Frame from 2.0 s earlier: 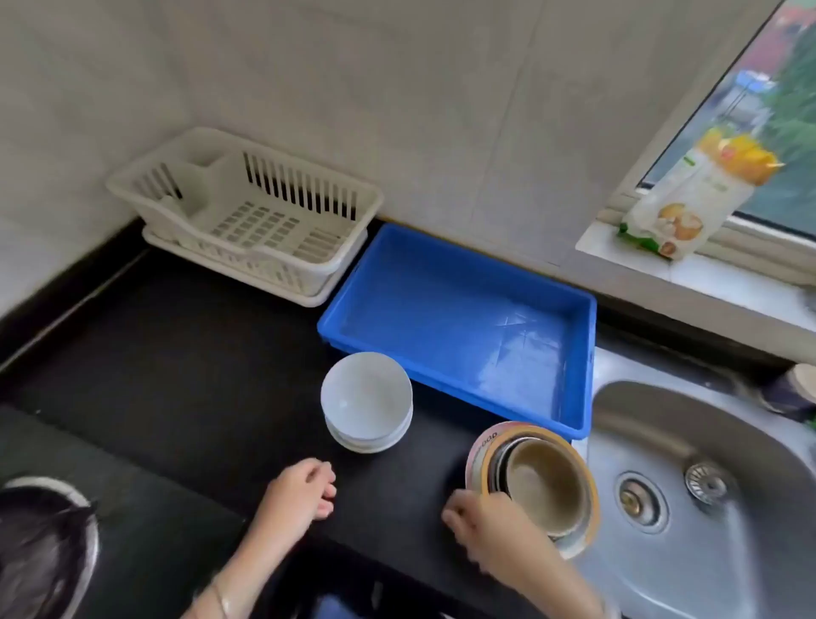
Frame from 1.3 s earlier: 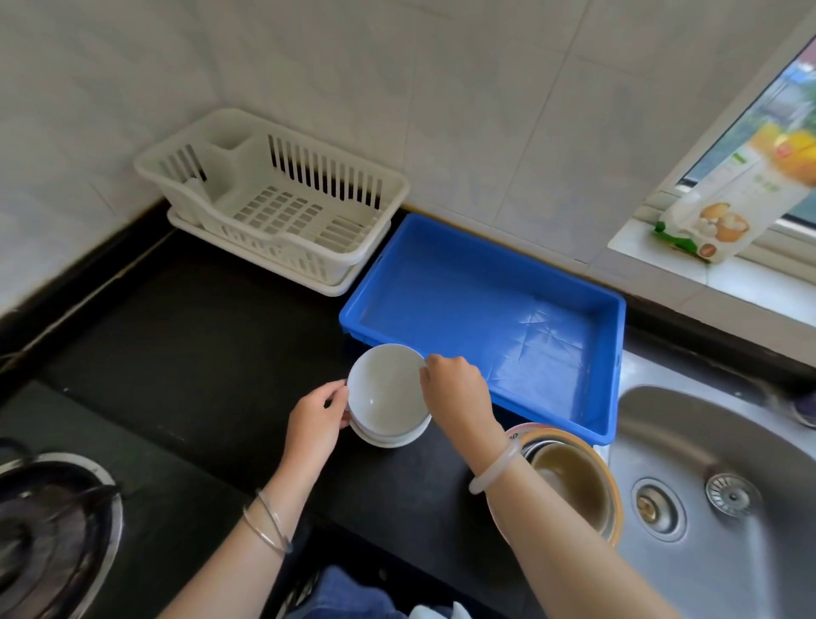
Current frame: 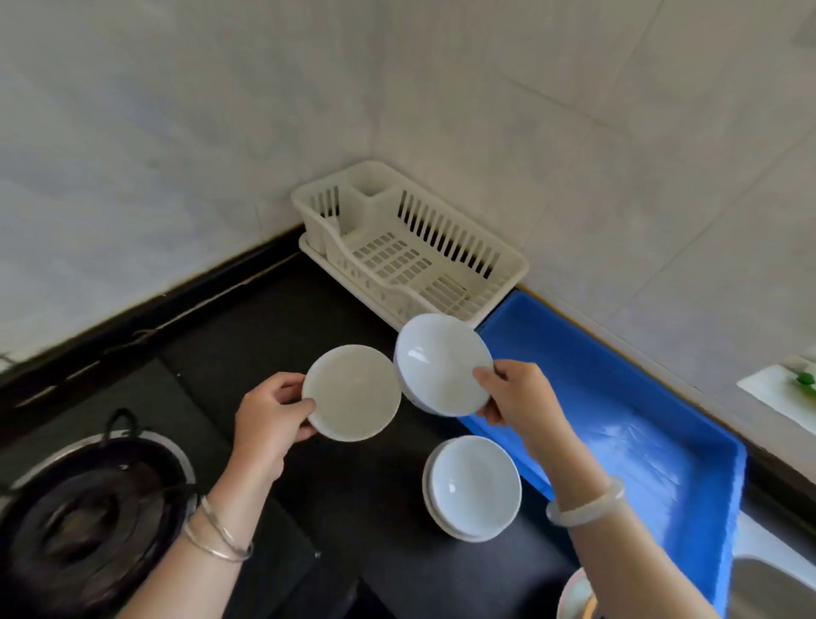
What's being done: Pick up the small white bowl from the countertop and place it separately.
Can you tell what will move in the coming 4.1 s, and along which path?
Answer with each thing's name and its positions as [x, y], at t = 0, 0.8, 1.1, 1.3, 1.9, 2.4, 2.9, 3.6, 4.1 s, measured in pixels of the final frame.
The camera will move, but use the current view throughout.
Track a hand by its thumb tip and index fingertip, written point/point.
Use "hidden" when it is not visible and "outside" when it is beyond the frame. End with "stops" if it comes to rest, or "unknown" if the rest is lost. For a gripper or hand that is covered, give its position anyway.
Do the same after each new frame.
small white bowl: [442, 365] [300, 291] [293, 292] [290, 293] [283, 282] [273, 268] stops
small white bowl: [352, 393] [231, 323] [229, 323] [229, 324] [227, 317] [218, 303] [227, 305] [216, 301] [216, 301]
left hand: [312, 398]/[311, 378] [206, 337]/[192, 328] [206, 338]/[191, 329] [205, 341]/[192, 332] [216, 336]/[208, 338] [208, 321]/[198, 323] [223, 327]/[207, 327] [417, 438]/[417, 426] [432, 458]/[430, 447]
right hand: [482, 374]/[479, 397] [327, 303]/[324, 304] [320, 302]/[317, 303] [316, 299]/[314, 304] [306, 295]/[309, 293] [294, 283]/[298, 281] [307, 277]/[313, 283] [478, 418]/[473, 413] [519, 464]/[517, 466]

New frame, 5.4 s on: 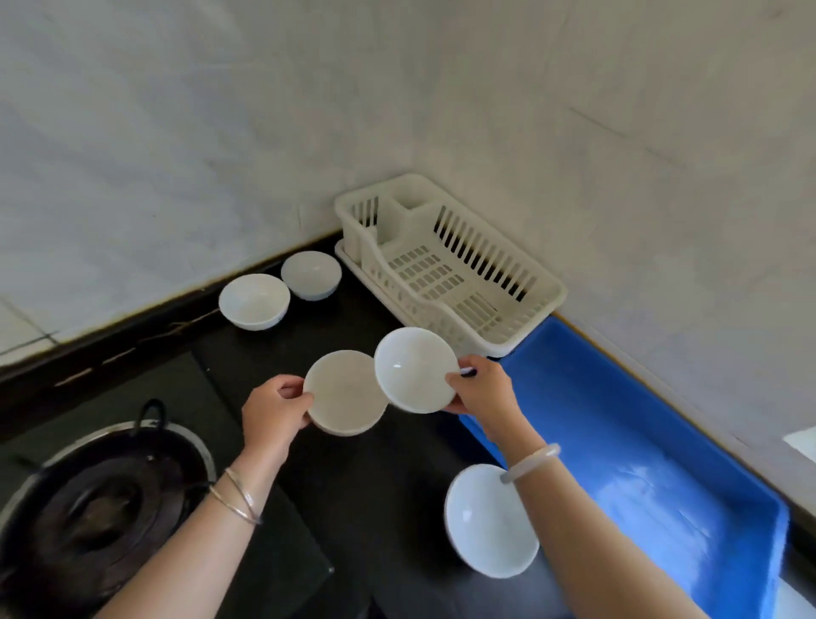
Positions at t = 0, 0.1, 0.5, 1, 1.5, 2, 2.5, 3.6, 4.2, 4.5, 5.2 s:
small white bowl: [417, 370] [394, 353] [360, 326] [355, 323] [351, 318] [348, 315] stops
small white bowl: [345, 392] [323, 380] [288, 349] stops
small white bowl: [491, 521] [491, 521] [491, 521] [491, 521] [491, 521] [491, 521] [491, 521] [488, 501] [466, 420] [421, 372] [395, 363]
wider white bowl with blue motif: hidden hidden hidden hidden hidden hidden hidden [451, 515] [385, 440] [332, 411] [330, 403]
left hand: [308, 396]/[307, 381] [287, 386]/[284, 372] [257, 359]/[249, 351] [261, 362]/[251, 353] [271, 368]/[267, 368] [270, 368]/[264, 369] [337, 399]/[340, 390] [450, 506]/[443, 482] [355, 457]/[345, 437] [297, 434]/[288, 420] [294, 422]/[285, 410]
right hand: [448, 375]/[448, 366] [421, 362]/[425, 353] [380, 339]/[383, 332] [372, 331]/[378, 327] [368, 329]/[372, 327] [367, 321]/[372, 325] [430, 364]/[422, 370] [566, 529]/[562, 538] [513, 440]/[507, 440] [451, 389]/[446, 383] [420, 376]/[420, 371]

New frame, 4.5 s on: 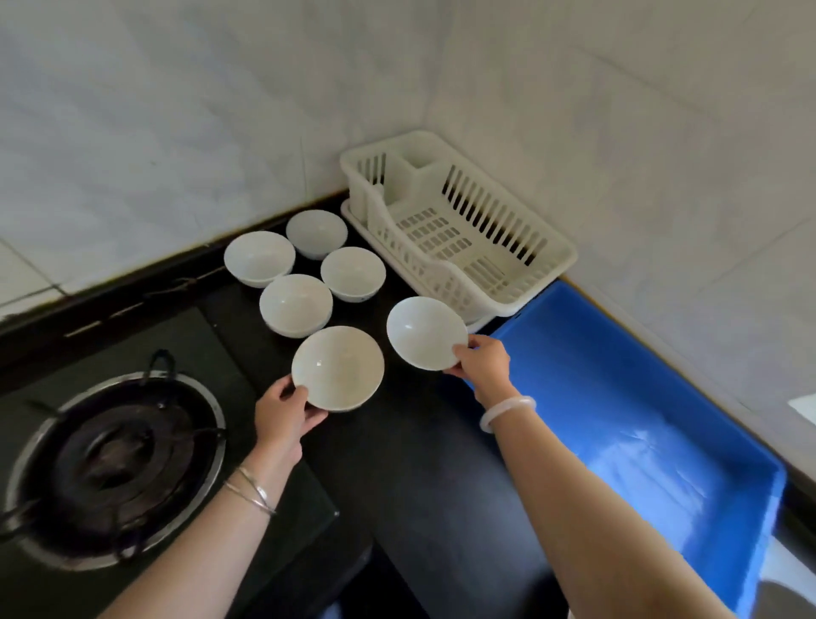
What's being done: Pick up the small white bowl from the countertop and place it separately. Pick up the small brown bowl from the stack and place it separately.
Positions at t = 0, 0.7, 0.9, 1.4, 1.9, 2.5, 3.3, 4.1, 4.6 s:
small white bowl: [427, 333] [401, 325] [399, 323] stops
wider white bowl with blue motif: [338, 369] [336, 362] [336, 362] [334, 360] [328, 355] stops
small brown bowl: hidden hidden hidden hidden hidden outside outside outside [607, 503]
small brown bowl: hidden hidden hidden hidden hidden hidden hidden outside [511, 484]
left hand: [304, 387]/[295, 374] [301, 376]/[291, 365] [300, 376]/[292, 368] [304, 378]/[299, 370] [410, 435]/[413, 424] outside/[645, 598] [636, 614]/[642, 605] [652, 594]/[656, 604] [484, 466]/[482, 472]
right hand: [456, 348]/[452, 342] [426, 336]/[426, 332] [422, 333]/[424, 330] [421, 331]/[423, 332] [489, 384]/[475, 388] outside outside outside [644, 530]/[640, 523]

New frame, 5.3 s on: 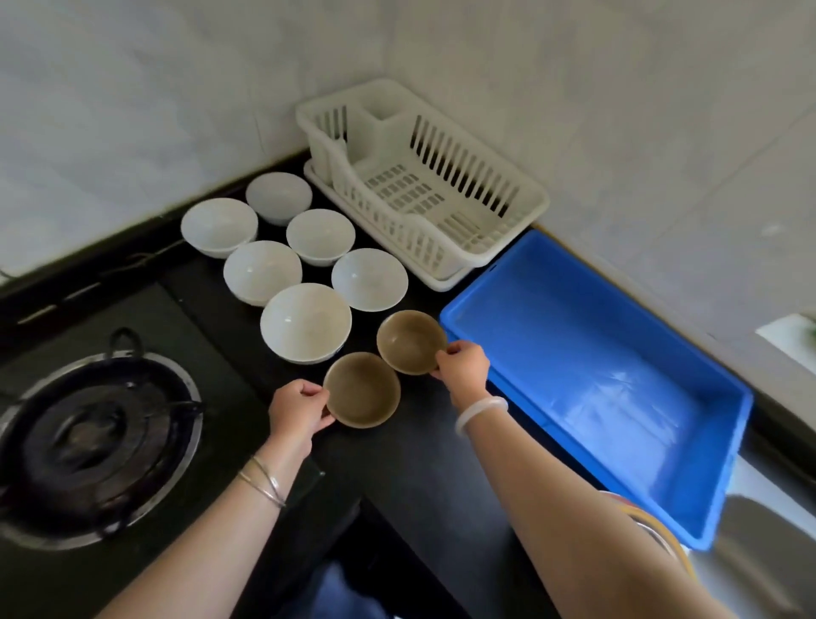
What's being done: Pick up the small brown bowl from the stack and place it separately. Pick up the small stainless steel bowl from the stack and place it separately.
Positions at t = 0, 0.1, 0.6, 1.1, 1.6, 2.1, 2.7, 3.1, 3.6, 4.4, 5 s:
small stainless steel bowl: [635, 593] [635, 593] [635, 593] [635, 593] [635, 593] [635, 593] [695, 616] outside [738, 613] [501, 419] [462, 396]
small stainless steel bowl: hidden hidden hidden hidden hidden hidden [605, 578] [625, 589] [637, 553] [430, 458] [405, 455]
left hand: [324, 390]/[326, 395] [321, 389]/[324, 392] [317, 384]/[320, 386] [316, 385]/[310, 374] [488, 426]/[490, 410] [609, 533]/[613, 507] [612, 538]/[611, 515] [623, 533]/[625, 527] [617, 510]/[623, 508] [393, 447]/[393, 443] [370, 441]/[369, 438]
right hand: [442, 356]/[438, 353] [437, 354]/[434, 351] [432, 352]/[431, 344] [445, 349]/[439, 346] [591, 444]/[578, 440] [682, 590]/[688, 604] outside outside outside [533, 440]/[533, 442] [490, 415]/[491, 414]

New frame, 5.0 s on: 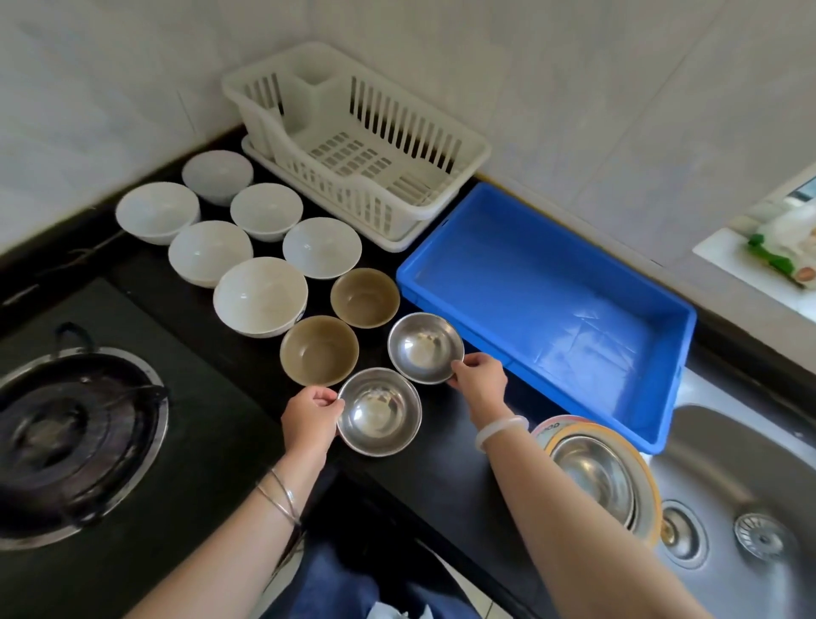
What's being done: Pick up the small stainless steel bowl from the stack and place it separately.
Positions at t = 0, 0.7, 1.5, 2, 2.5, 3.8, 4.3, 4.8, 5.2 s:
small stainless steel bowl: [592, 479] [592, 479] [592, 479] [592, 479] [623, 502] [679, 453] [516, 388] [493, 388] [491, 392]
small stainless steel bowl: hidden hidden hidden hidden [562, 491] [586, 443] [480, 457] [460, 472] [455, 472]
left hand: [341, 401]/[339, 399] [334, 397]/[335, 399] [494, 418]/[493, 411] [561, 457]/[560, 441] [558, 457]/[556, 440] [542, 403]/[542, 401] [438, 437]/[435, 435] [420, 437]/[418, 439] [418, 427]/[420, 427]
right hand: [456, 362]/[456, 361] [448, 360]/[447, 359] [618, 474]/[629, 464] [631, 508]/[647, 502] [663, 516]/[653, 513] [705, 475]/[705, 468] [551, 393]/[545, 400] [537, 403]/[535, 404] [538, 406]/[534, 406]

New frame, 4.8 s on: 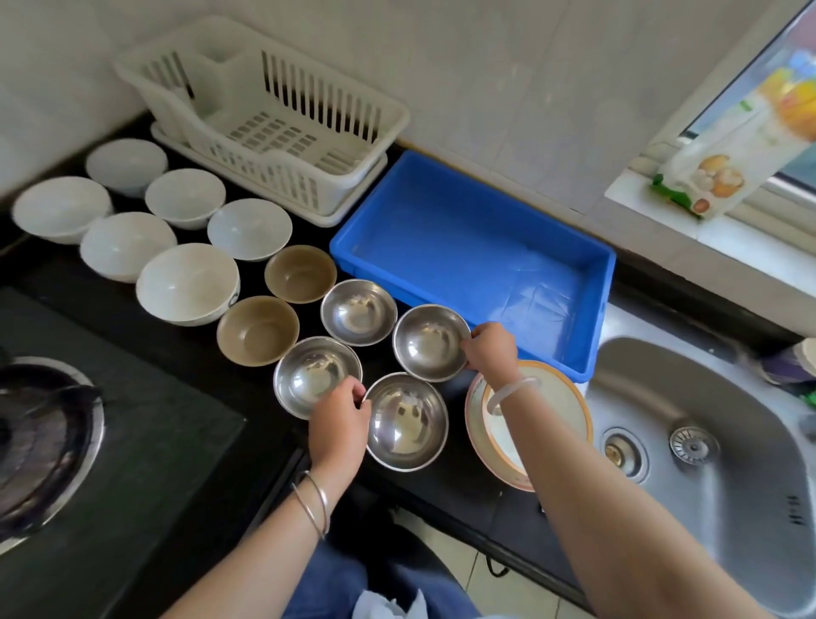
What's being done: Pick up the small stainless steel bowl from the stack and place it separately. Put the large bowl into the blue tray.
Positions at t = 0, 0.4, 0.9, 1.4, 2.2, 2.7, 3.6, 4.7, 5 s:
large orange-rimmed bowl: [538, 419] [538, 419] [538, 419] [538, 419] [538, 419] [533, 419] [627, 451] [630, 522] [627, 520]
left hand: [366, 397]/[364, 399] [364, 388]/[365, 388] [360, 381]/[366, 370] [359, 381]/[369, 371] [391, 365]/[396, 367] [493, 394]/[487, 384] [571, 399]/[584, 394] [589, 476]/[589, 455] [534, 417]/[532, 390]
right hand: [476, 351]/[473, 352] [477, 355]/[473, 355] [468, 351]/[467, 353] [470, 353]/[466, 355] [500, 339]/[494, 339] [583, 436]/[572, 438] [675, 509]/[657, 515] [679, 562]/[675, 558] [656, 468]/[655, 456]

